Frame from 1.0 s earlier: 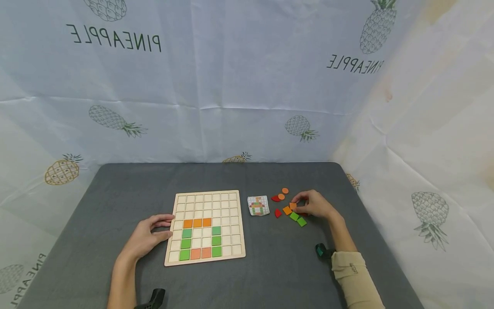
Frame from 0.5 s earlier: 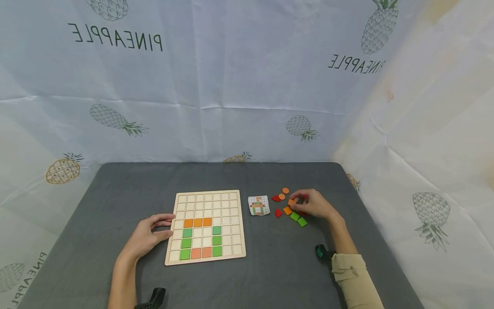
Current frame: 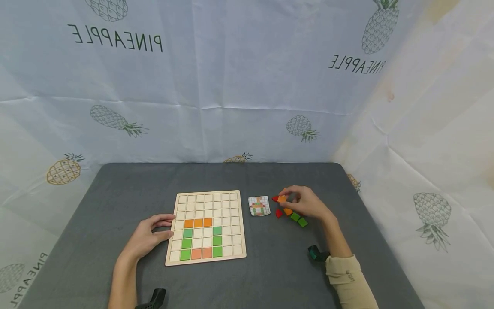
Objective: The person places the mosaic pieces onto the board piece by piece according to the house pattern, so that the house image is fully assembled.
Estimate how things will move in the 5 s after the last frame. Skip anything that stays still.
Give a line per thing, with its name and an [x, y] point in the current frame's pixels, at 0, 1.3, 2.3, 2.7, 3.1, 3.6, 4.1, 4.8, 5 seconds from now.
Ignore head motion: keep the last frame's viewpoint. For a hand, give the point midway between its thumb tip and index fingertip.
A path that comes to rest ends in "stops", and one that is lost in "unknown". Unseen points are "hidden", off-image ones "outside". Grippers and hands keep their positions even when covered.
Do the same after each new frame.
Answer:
light orange square tile: [283, 199] [237, 214] [217, 221] stops
right hand: [281, 203] [232, 218] [212, 225] [214, 225] [222, 219] [241, 209] [263, 208] [277, 216] [278, 216]

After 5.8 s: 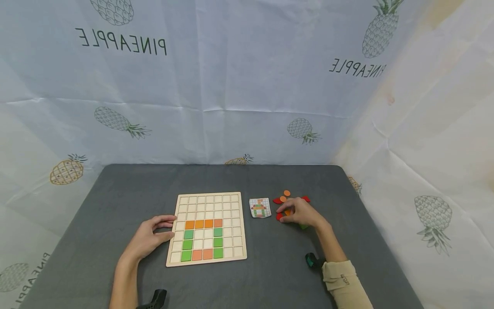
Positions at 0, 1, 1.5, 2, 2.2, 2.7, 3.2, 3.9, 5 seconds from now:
red quarter-circle tile: [279, 215] [278, 208] [259, 208] [236, 213] [231, 216] [229, 221] stops
right hand: [280, 220] [275, 213] [256, 214] [232, 220] [227, 223] [225, 226] [227, 225] [235, 219] [274, 202]

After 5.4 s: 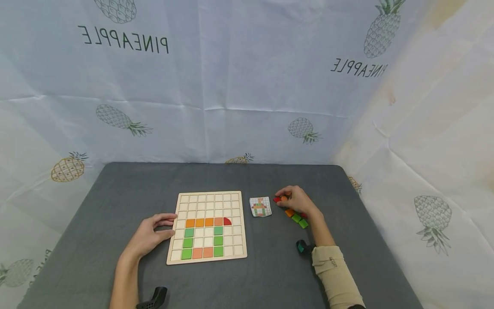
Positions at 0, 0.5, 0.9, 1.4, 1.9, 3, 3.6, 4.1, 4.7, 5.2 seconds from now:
red quarter-circle tile: [277, 199] [278, 199] [277, 199] [277, 198] [266, 194] [209, 202] [190, 219] [187, 220] [186, 223] [183, 224]
right hand: [277, 202] [278, 204] [277, 204] [277, 201] [265, 198] [205, 208] [186, 225] [184, 223] [183, 228] [182, 228]

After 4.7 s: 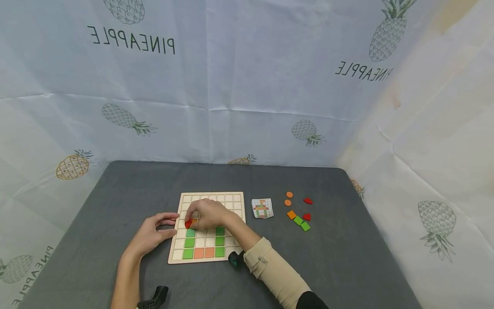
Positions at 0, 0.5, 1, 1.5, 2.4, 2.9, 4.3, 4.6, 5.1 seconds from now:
right hand: [185, 227] [184, 227] [181, 228] [192, 217] [241, 202] [269, 201] [307, 217] stops

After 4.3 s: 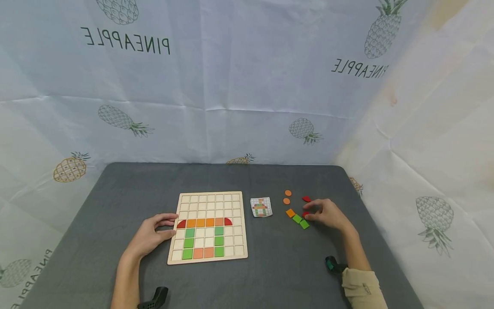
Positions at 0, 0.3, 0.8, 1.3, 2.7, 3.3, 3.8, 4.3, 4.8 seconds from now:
red quarter-circle tile: [306, 215] [305, 214] [306, 213] [304, 206] [244, 196] [219, 201] [201, 209] [193, 213] [192, 215]
right hand: [306, 216] [307, 217] [307, 217] [304, 211] [242, 200] [216, 207] [198, 214] [189, 218] [189, 219]

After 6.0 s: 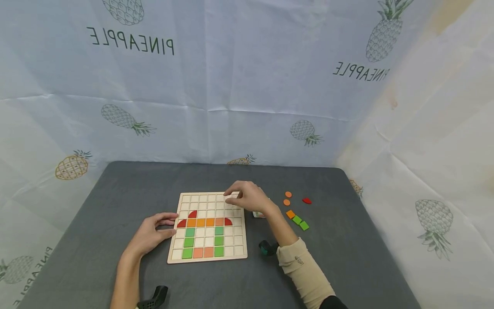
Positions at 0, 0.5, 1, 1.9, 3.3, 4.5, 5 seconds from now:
red quarter-circle tile: [307, 201] [307, 201] [307, 201] [307, 201] [306, 198] [290, 187] [299, 200]
right hand: [224, 201] [250, 196] [277, 193] [306, 197] [308, 202] [290, 192] [298, 202]

